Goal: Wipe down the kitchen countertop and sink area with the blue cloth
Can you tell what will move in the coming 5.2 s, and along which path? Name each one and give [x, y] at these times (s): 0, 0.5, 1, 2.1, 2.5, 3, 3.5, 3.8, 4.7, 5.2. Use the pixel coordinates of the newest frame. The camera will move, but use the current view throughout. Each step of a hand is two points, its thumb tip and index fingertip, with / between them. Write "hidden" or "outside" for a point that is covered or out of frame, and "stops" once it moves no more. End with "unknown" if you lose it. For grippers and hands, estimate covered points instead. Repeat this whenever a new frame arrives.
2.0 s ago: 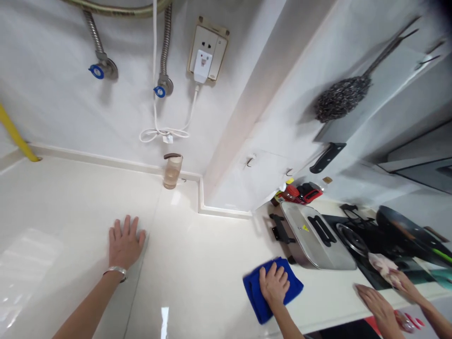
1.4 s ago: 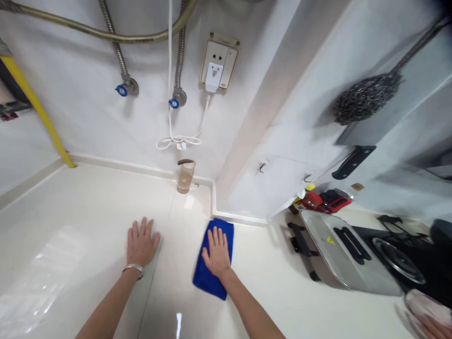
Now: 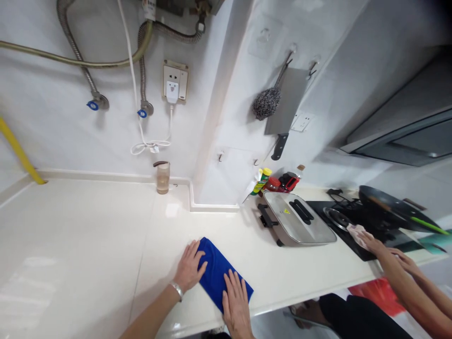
blue cloth: [222, 276] [218, 276] [230, 276] [245, 248] [245, 258] [247, 288] [199, 294] [191, 290] [236, 301] [177, 330]
left hand: [202, 261]/[205, 255] [180, 251]/[183, 246] [230, 281]/[235, 262] [245, 254]/[245, 239] [246, 263]/[245, 248] [247, 295]/[245, 274] [201, 301]/[196, 278] [192, 294]/[186, 274] [237, 314]/[232, 285] outside/[163, 314]
right hand: [224, 295]/[224, 275] [225, 297]/[226, 276] [232, 293]/[231, 271] [248, 262]/[245, 245] [250, 271]/[246, 253] [250, 304]/[245, 279] [205, 310]/[198, 283] [198, 303]/[189, 279] [237, 320]/[234, 294] outside/[172, 327]

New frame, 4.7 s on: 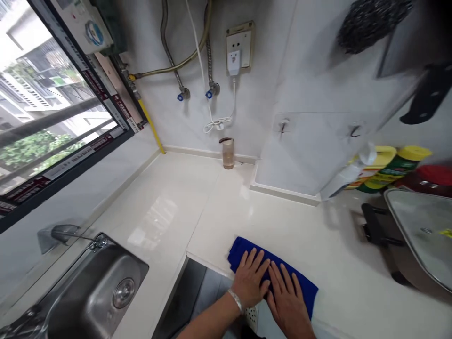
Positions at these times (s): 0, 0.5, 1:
blue cloth: [272, 275] [215, 258] [198, 223]
left hand: [269, 284]/[271, 260] [209, 262]/[209, 243] [194, 221]/[196, 210]
right hand: [270, 290]/[270, 267] [221, 268]/[211, 253] [297, 283]/[294, 267]

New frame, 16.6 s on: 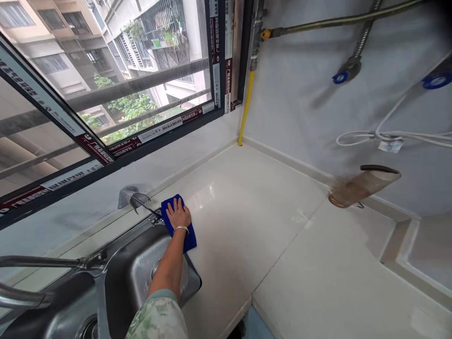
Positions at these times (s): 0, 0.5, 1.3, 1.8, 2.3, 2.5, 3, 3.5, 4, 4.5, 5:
blue cloth: [178, 223] [174, 205] [247, 232] [322, 305] outside outside outside outside outside outside outside
left hand: [185, 207]/[179, 199] [182, 189]/[174, 185] [270, 229]/[268, 213] [368, 330]/[385, 312] outside outside [327, 262]/[326, 245] [329, 262]/[322, 242] [329, 262]/[322, 240] [324, 259]/[317, 239] [320, 257]/[312, 238]

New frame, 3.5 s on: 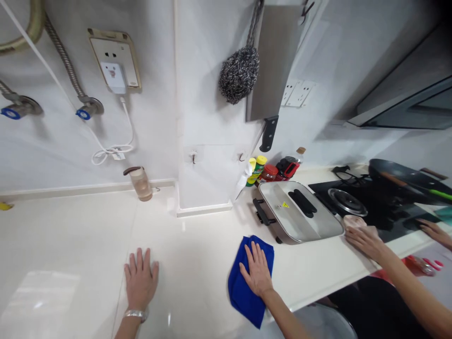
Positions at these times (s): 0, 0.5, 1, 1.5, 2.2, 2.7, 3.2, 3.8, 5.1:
blue cloth: [251, 279] [242, 239] [239, 212] [240, 204] [242, 213] [243, 265] [242, 277] [212, 246] [166, 214]
left hand: [155, 264]/[148, 252] [155, 264]/[147, 251] [154, 265]/[145, 252] [152, 265]/[144, 254] [155, 264]/[145, 252] [155, 264]/[147, 252] [111, 288]/[105, 275] [79, 323]/[65, 310] unknown
right hand: [242, 264]/[246, 245] [236, 229]/[240, 216] [239, 204]/[243, 196] [239, 196]/[244, 190] [240, 207]/[246, 200] [239, 253]/[244, 238] [234, 266]/[239, 249] [203, 236]/[210, 222] [156, 208]/[161, 195]

